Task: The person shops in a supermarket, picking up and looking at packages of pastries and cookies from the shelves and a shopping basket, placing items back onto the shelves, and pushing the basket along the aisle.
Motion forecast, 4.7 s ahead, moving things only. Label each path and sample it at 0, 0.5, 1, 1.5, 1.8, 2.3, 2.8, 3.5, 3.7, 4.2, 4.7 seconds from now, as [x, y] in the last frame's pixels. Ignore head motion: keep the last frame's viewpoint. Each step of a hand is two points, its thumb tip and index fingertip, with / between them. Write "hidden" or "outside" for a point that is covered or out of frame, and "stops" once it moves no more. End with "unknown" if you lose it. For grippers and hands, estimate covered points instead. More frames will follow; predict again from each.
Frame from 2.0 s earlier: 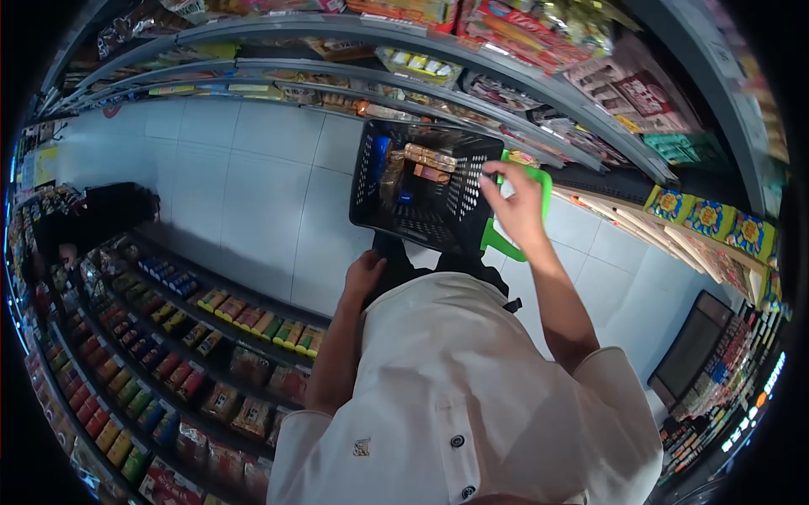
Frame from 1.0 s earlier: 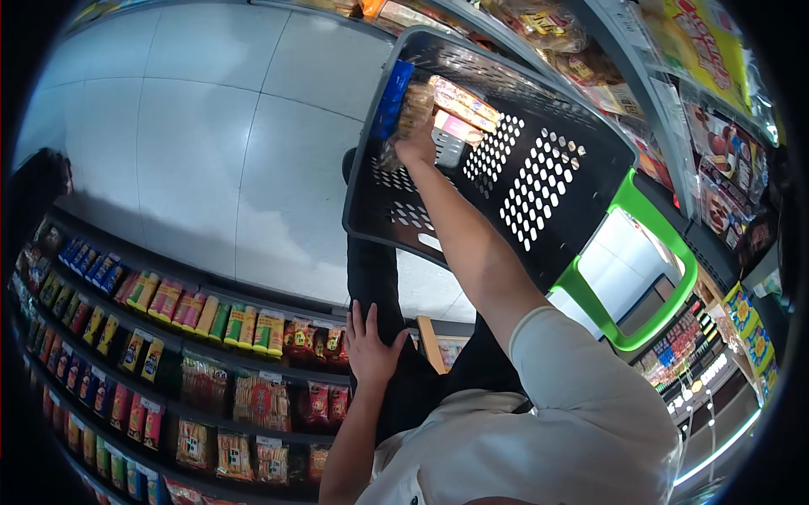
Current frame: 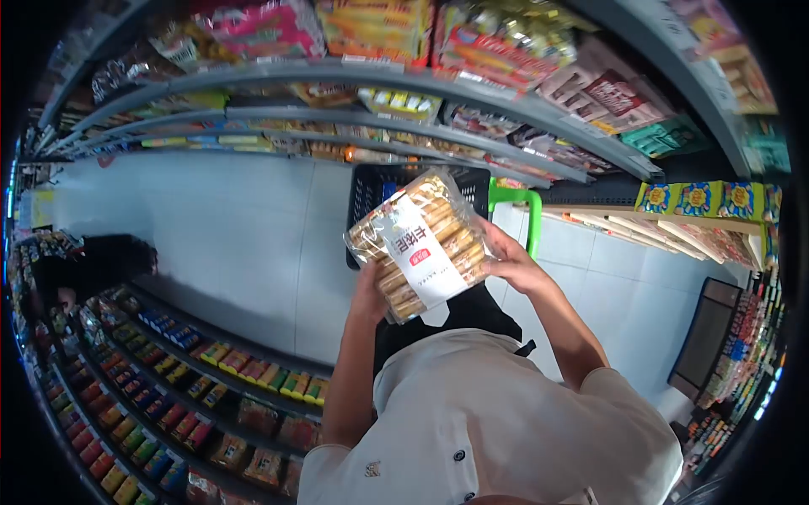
black shopping basket with green handle: [417, 189] [417, 189] [417, 189] [417, 189] [417, 189] [417, 189] [417, 189] [417, 189] [417, 189] [417, 189] [419, 218]
clear pack of pastry rolls with white label: [420, 246] [454, 251] [358, 250] [320, 278] [387, 288] [436, 239] [422, 225] [424, 219] [392, 260] stops
left hand: [368, 259]/[388, 252] [391, 268]/[400, 248] [299, 256]/[324, 242] [279, 300]/[302, 279] [320, 318]/[334, 311] [320, 334]/[316, 329] [321, 343]/[317, 339] [333, 344]/[330, 341] [332, 343]/[329, 340] [328, 335]/[324, 331] [324, 332]/[319, 327]
right hand: [483, 265]/[475, 217] [488, 272]/[477, 251] [378, 283]/[384, 254] [335, 325]/[354, 276] [386, 303]/[392, 283] [433, 252]/[454, 248] [428, 237]/[446, 241] [424, 239]/[443, 246] [426, 244]/[449, 244] [491, 227]/[505, 213] [514, 248]/[521, 248]

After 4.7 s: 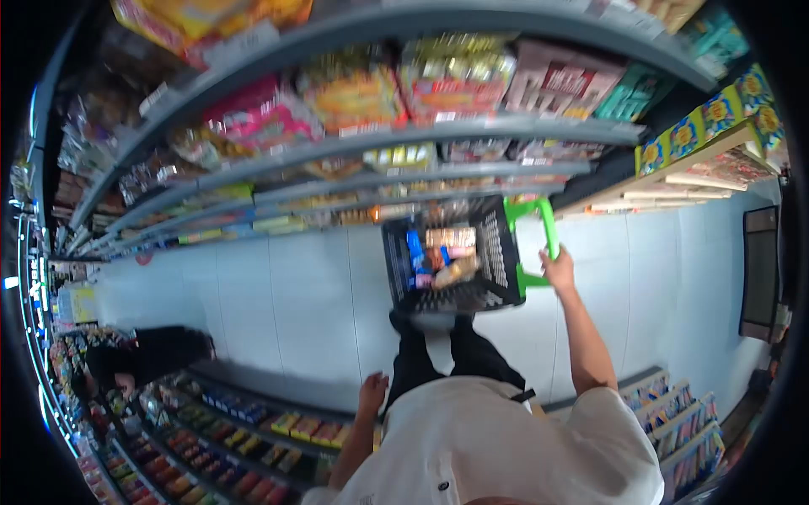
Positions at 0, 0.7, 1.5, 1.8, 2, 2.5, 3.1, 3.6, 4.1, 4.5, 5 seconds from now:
black shopping basket with green handle: [451, 255] [433, 265] [400, 278] stops
teal Swiss roll pack: [635, 93] [635, 93] [635, 93] [635, 93] [635, 93] [637, 93] [634, 95] [650, 100] [633, 93] stops
left hand: [386, 377]/[381, 374] [392, 344]/[384, 339] [380, 355]/[372, 350] [381, 357]/[372, 353] [383, 356]/[375, 352] [376, 356]/[372, 350] [388, 353]/[383, 349] stops
right hand: [539, 254]/[546, 252] [508, 260]/[515, 258] [462, 266]/[471, 261] [484, 244]/[492, 236] [577, 176]/[582, 168] [643, 92]/[659, 85] [626, 83]/[633, 82] [635, 86]/[652, 79] [601, 80]/[611, 84] [600, 93]/[623, 76] [574, 83]/[580, 67]

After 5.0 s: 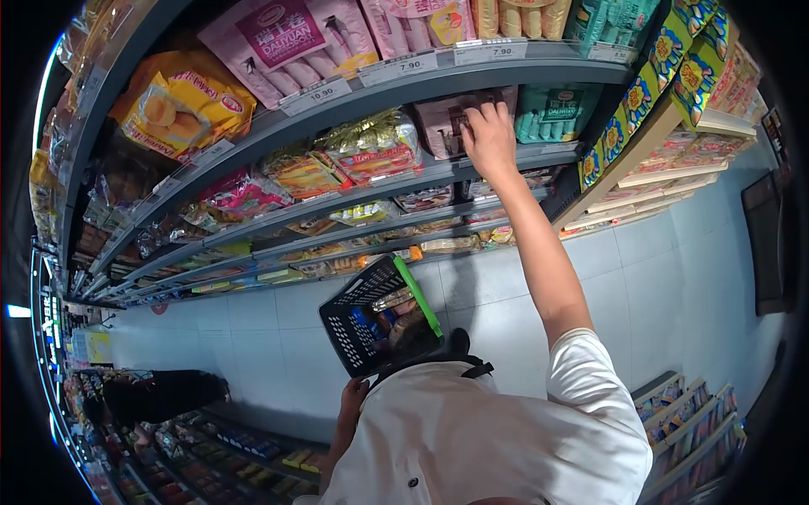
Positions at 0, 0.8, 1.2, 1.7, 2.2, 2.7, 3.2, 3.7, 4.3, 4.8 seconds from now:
black shopping basket with green handle: [379, 316] [375, 320] [376, 325] [362, 335] [337, 345] [327, 344] [303, 349] [291, 345] [279, 341] [272, 343]
left hand: [367, 381]/[363, 379] [365, 401]/[359, 398] [364, 412]/[359, 409] [348, 417]/[345, 413] [344, 446]/[346, 444] [342, 456]/[345, 454] [321, 440]/[324, 437] [292, 399]/[288, 395] [287, 362]/[284, 357] [279, 379]/[279, 370]
right hand: [466, 127]/[468, 111] [410, 322]/[407, 296] [413, 318]/[404, 299] [396, 342]/[387, 318] [370, 359]/[354, 350] [352, 363]/[354, 359] [314, 373]/[316, 369] [291, 346]/[292, 343] [275, 341]/[277, 339] [266, 355]/[267, 350]

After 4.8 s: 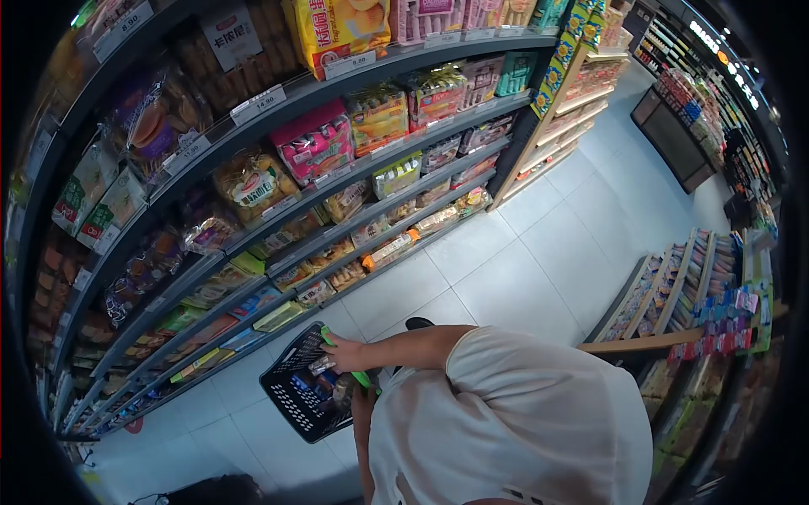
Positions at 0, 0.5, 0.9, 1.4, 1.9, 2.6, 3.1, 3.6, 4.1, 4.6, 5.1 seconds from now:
black shopping basket with green handle: [312, 383] [303, 409] [302, 421] [292, 425] [267, 425] [209, 420] [184, 441] [165, 451] [140, 448] [128, 452] [121, 461]
left hand: [373, 385]/[363, 380] [367, 412]/[359, 407] [388, 465]/[384, 467] [393, 466]/[391, 466] [384, 474]/[385, 475] [317, 470]/[323, 472] [284, 485]/[291, 486] [267, 504]/[274, 504] [224, 492]/[233, 494] [193, 480]/[202, 483] [173, 488]/[180, 489]
right hand: [343, 366]/[339, 362] [353, 367]/[352, 367] [344, 373]/[341, 373] [333, 384]/[330, 382] [309, 398]/[308, 397] [244, 423]/[246, 421] [207, 437]/[209, 434] [181, 447]/[183, 446] [155, 452]/[157, 451] [140, 457]/[142, 456] [127, 457]/[129, 456]

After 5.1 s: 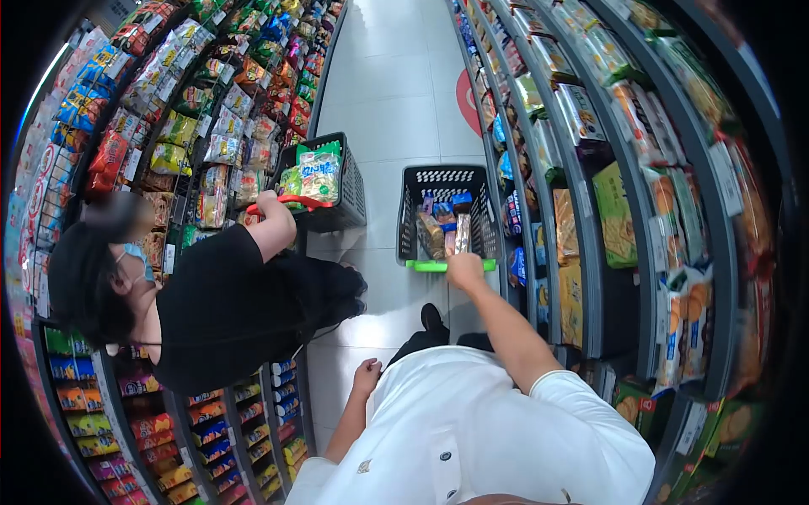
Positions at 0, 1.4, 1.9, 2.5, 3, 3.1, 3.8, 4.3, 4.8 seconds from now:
black shopping basket with green handle: [446, 215] [435, 60] [416, 39] [415, 24] [424, 3] [424, 1] outside outside outside
left hand: [381, 364]/[377, 361] [369, 197]/[366, 198] [340, 121]/[340, 126] [336, 98]/[335, 103] [331, 49]/[331, 52] [332, 46]/[332, 50] [330, 22]/[330, 25] [339, 16]/[338, 18] outside
right hand: [453, 266]/[454, 265] [434, 86]/[436, 87] [425, 58]/[427, 59] [419, 39]/[419, 40] [419, 16]/[423, 17] [421, 13]/[424, 14] [429, 2]/[429, 3] outside outside

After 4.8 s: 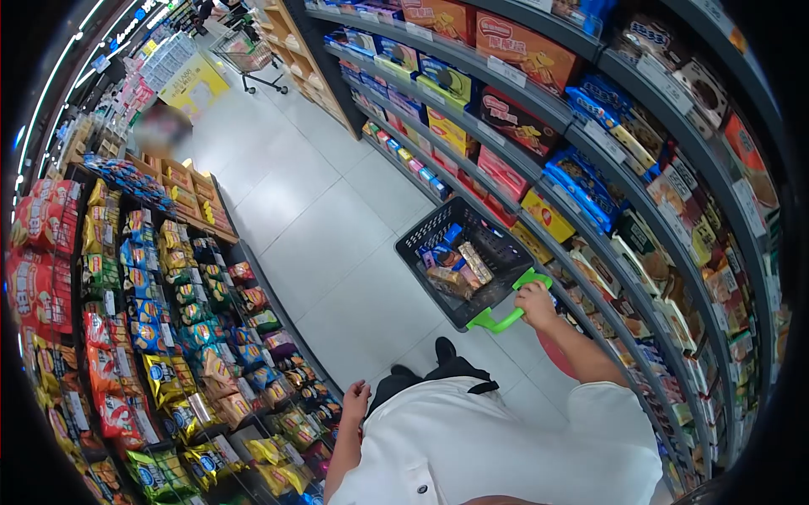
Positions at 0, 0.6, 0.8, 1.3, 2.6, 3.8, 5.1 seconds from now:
black shopping basket with green handle: [463, 263] [408, 216] [393, 206] [365, 173] [319, 110] [315, 105] [322, 105]
left hand: [367, 386]/[363, 381] [328, 348]/[326, 346] [306, 322]/[306, 322] [276, 291]/[278, 292] [326, 142]/[329, 138] [326, 127]/[329, 126] [328, 129]/[331, 129]
right hand: [523, 313]/[519, 308] [476, 252]/[473, 250] [461, 241]/[460, 240] [418, 205]/[418, 204] [327, 127]/[341, 133] [319, 115]/[329, 112] [404, 94]/[413, 97]

